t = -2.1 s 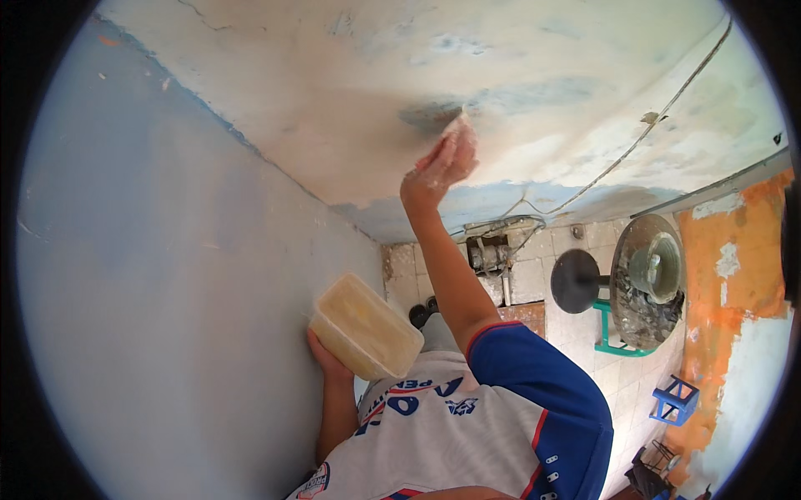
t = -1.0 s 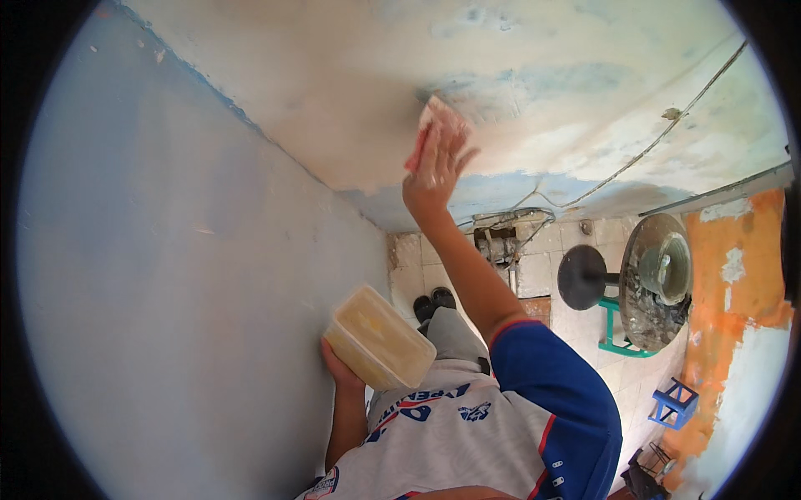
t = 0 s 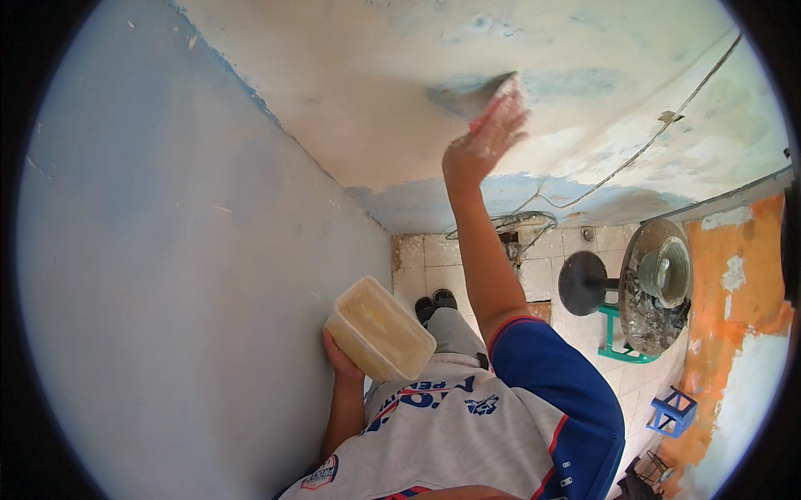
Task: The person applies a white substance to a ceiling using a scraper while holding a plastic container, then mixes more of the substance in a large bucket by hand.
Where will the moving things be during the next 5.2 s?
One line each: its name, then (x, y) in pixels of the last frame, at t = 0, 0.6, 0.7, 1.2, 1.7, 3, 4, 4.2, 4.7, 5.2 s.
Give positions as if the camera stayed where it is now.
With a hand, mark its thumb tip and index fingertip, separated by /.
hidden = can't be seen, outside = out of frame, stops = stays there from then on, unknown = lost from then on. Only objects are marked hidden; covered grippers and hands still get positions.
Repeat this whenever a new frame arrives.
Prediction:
translucent plastic container: (379, 331) (380, 331) (378, 330) (379, 330) (379, 327) (384, 322) (382, 310) (386, 288) (412, 200) (501, 173)
red plastic scraper: (502, 104) (432, 145) (465, 130) (455, 112) (450, 130) (498, 141) (553, 155) (513, 185) (544, 243) (629, 221)
left hand: (323, 329)/(349, 310) (325, 328)/(351, 309) (322, 330)/(348, 311) (323, 328)/(348, 310) (323, 324)/(348, 306) (327, 320)/(352, 302) (325, 309)/(350, 291) (324, 292)/(351, 269) (319, 229)/(360, 168) (443, 211)/(427, 159)
right hand: (476, 128)/(505, 102) (426, 168)/(430, 137) (445, 158)/(460, 128) (439, 145)/(463, 112) (444, 156)/(448, 126) (498, 164)/(500, 145) (575, 174)/(573, 150) (543, 200)/(541, 170) (558, 261)/(590, 202) (639, 228)/(652, 196)

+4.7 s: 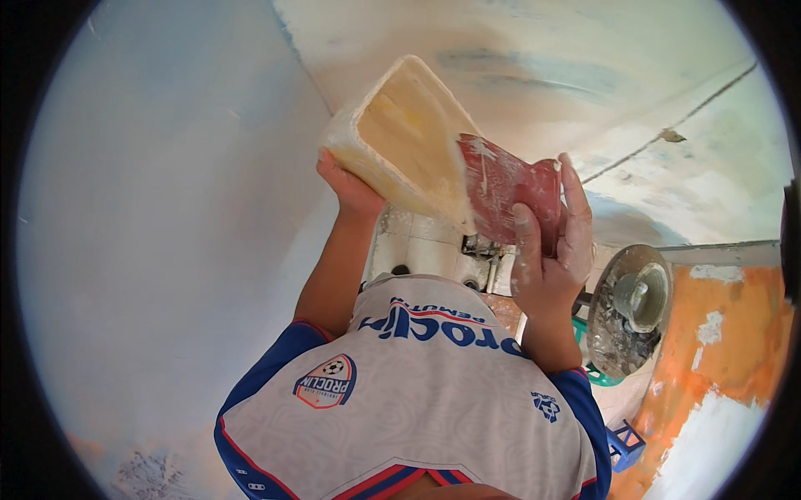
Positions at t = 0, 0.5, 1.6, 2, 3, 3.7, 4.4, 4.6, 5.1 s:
translucent plastic container: (403, 140) (491, 138) (537, 217) (518, 192) (425, 183) (355, 209) (356, 224) (359, 218) (365, 218)
red plastic scraper: (508, 190) (598, 195) (637, 245) (613, 243) (532, 193) (579, 155) (594, 147) (538, 121) (531, 117)
left hand: (315, 143)/(365, 104) (427, 150)/(427, 110) (451, 248)/(475, 167) (444, 210)/(448, 140) (373, 162)/(384, 143) (298, 195)/(323, 183) (301, 207)/(327, 197) (302, 201)/(333, 190) (311, 198)/(341, 185)
right hand: (519, 212)/(558, 162) (609, 209)/(623, 176) (647, 234)/(641, 208) (619, 232)/(610, 205) (547, 195)/(542, 169) (567, 168)/(583, 161) (560, 144)/(582, 136) (520, 135)/(525, 114) (510, 127)/(515, 112)

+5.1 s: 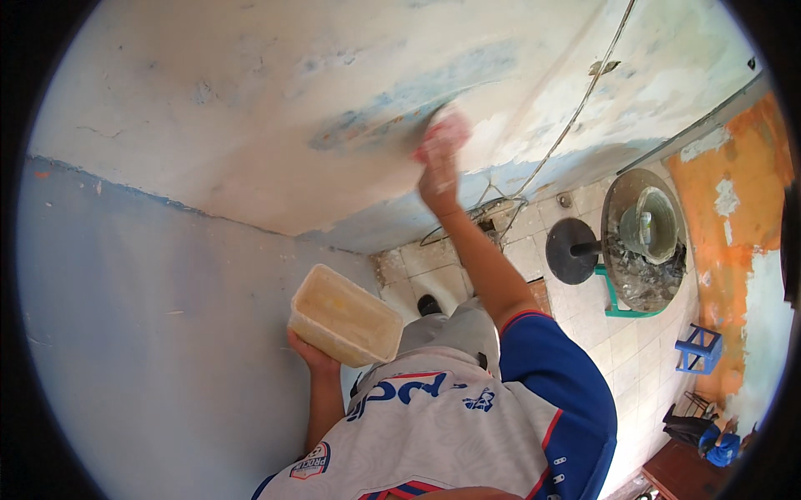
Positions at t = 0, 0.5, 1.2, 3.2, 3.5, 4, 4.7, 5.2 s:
translucent plastic container: (345, 316) (345, 324) (348, 336) (349, 323) (362, 269) (371, 231) (470, 264) (529, 354)
red plastic scraper: (443, 134) (446, 139) (399, 157) (363, 216) (451, 218) (497, 270) (657, 284) (635, 299)
left hand: (289, 325)/(308, 298) (293, 332)/(311, 306) (294, 348)/(313, 321) (293, 329)/(315, 303) (295, 281)/(319, 247) (287, 284)/(303, 215) (412, 357)/(365, 273) (471, 446)/(416, 376)
right hand: (430, 156)/(424, 140) (429, 165)/(437, 141) (396, 182)/(383, 170) (385, 235)/(376, 216) (484, 226)/(481, 189) (524, 274)/(528, 245) (668, 285)/(676, 263) (650, 283)/(640, 258)

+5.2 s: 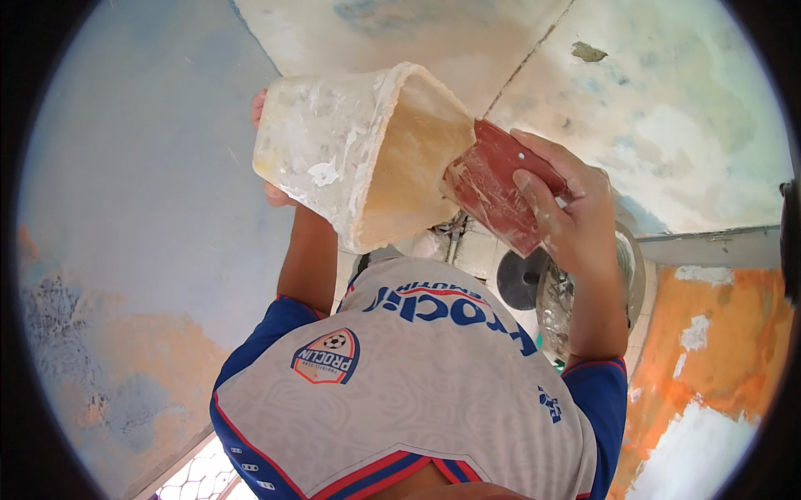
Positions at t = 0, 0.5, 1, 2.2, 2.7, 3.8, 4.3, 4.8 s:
translucent plastic container: (363, 152) (378, 147) (385, 155) (274, 145) (259, 159) (261, 169) (254, 186) (268, 179)
red plastic scraper: (501, 186) (493, 205) (453, 198) (508, 47) (423, 43) (400, 53) (357, 44) (429, 31)
left hand: (264, 184)/(277, 91) (278, 169)/(305, 98) (308, 145)/(344, 113) (238, 134)/(267, 120) (227, 144)/(254, 134) (226, 152)/(252, 143) (217, 173)/(240, 160) (229, 168)/(255, 155)
right hand: (523, 177)/(516, 140) (515, 186)/(502, 157) (478, 175)/(471, 152) (490, 56)/(505, 38) (408, 56)/(408, 42) (386, 74)/(389, 52) (342, 69)/(338, 46) (409, 47)/(421, 29)

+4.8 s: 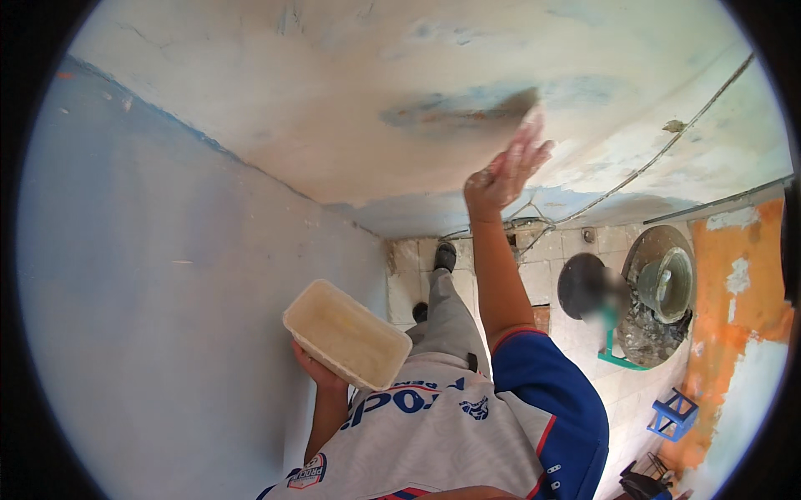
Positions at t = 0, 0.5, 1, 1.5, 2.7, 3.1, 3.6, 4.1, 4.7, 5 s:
translucent plastic container: (347, 335) (340, 341) (345, 326) (329, 258) (319, 279) (339, 278) (364, 285) (363, 310) (354, 304) (356, 321)
red plastic scraper: (524, 135) (392, 166) (407, 163) (373, 285) (420, 336) (426, 332) (435, 305) (504, 203) (481, 143) (472, 173)
left hand: (294, 337)/(317, 310) (288, 343)/(310, 316) (290, 329)/(311, 301) (262, 285)/(289, 238) (233, 297)/(259, 225) (262, 294)/(285, 217) (305, 288)/(317, 224) (303, 307)/(317, 272) (290, 310)/(318, 284) (298, 325)/(322, 302)
right hand: (499, 158)/(517, 135) (390, 196)/(375, 183) (413, 194)/(399, 175) (399, 305)/(392, 273) (438, 325)/(422, 288) (445, 316)/(437, 279) (457, 284)/(445, 247) (496, 219)/(513, 196) (455, 164)/(480, 148) (446, 184)/(464, 173)

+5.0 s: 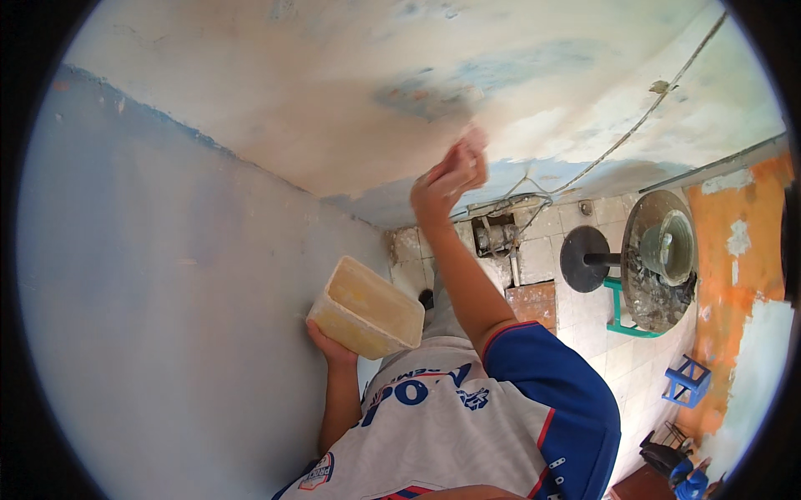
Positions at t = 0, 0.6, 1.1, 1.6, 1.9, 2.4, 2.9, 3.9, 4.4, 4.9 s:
translucent plastic container: (365, 309) (368, 305) (366, 304) (363, 300) (365, 300) (366, 304) (366, 302) (388, 262) (385, 236) (452, 249)
red plastic scraper: (469, 146) (451, 132) (437, 148) (427, 159) (429, 143) (447, 141) (430, 142) (499, 210) (506, 220) (563, 225)
left hand: (307, 318)/(329, 292) (309, 318)/(333, 291) (310, 318)/(331, 291) (307, 315)/(327, 287) (309, 314)/(330, 287) (309, 318)/(329, 291) (310, 317)/(329, 291) (325, 276)/(352, 245) (310, 264)/(341, 213) (394, 277)/(417, 235)
right hand: (444, 160)/(462, 146) (436, 151)/(446, 132) (438, 168)/(445, 151) (421, 182)/(420, 161) (427, 174)/(430, 150) (436, 173)/(444, 147) (422, 175)/(425, 148) (535, 230)/(536, 213) (551, 223)/(544, 236) (611, 235)/(595, 213)

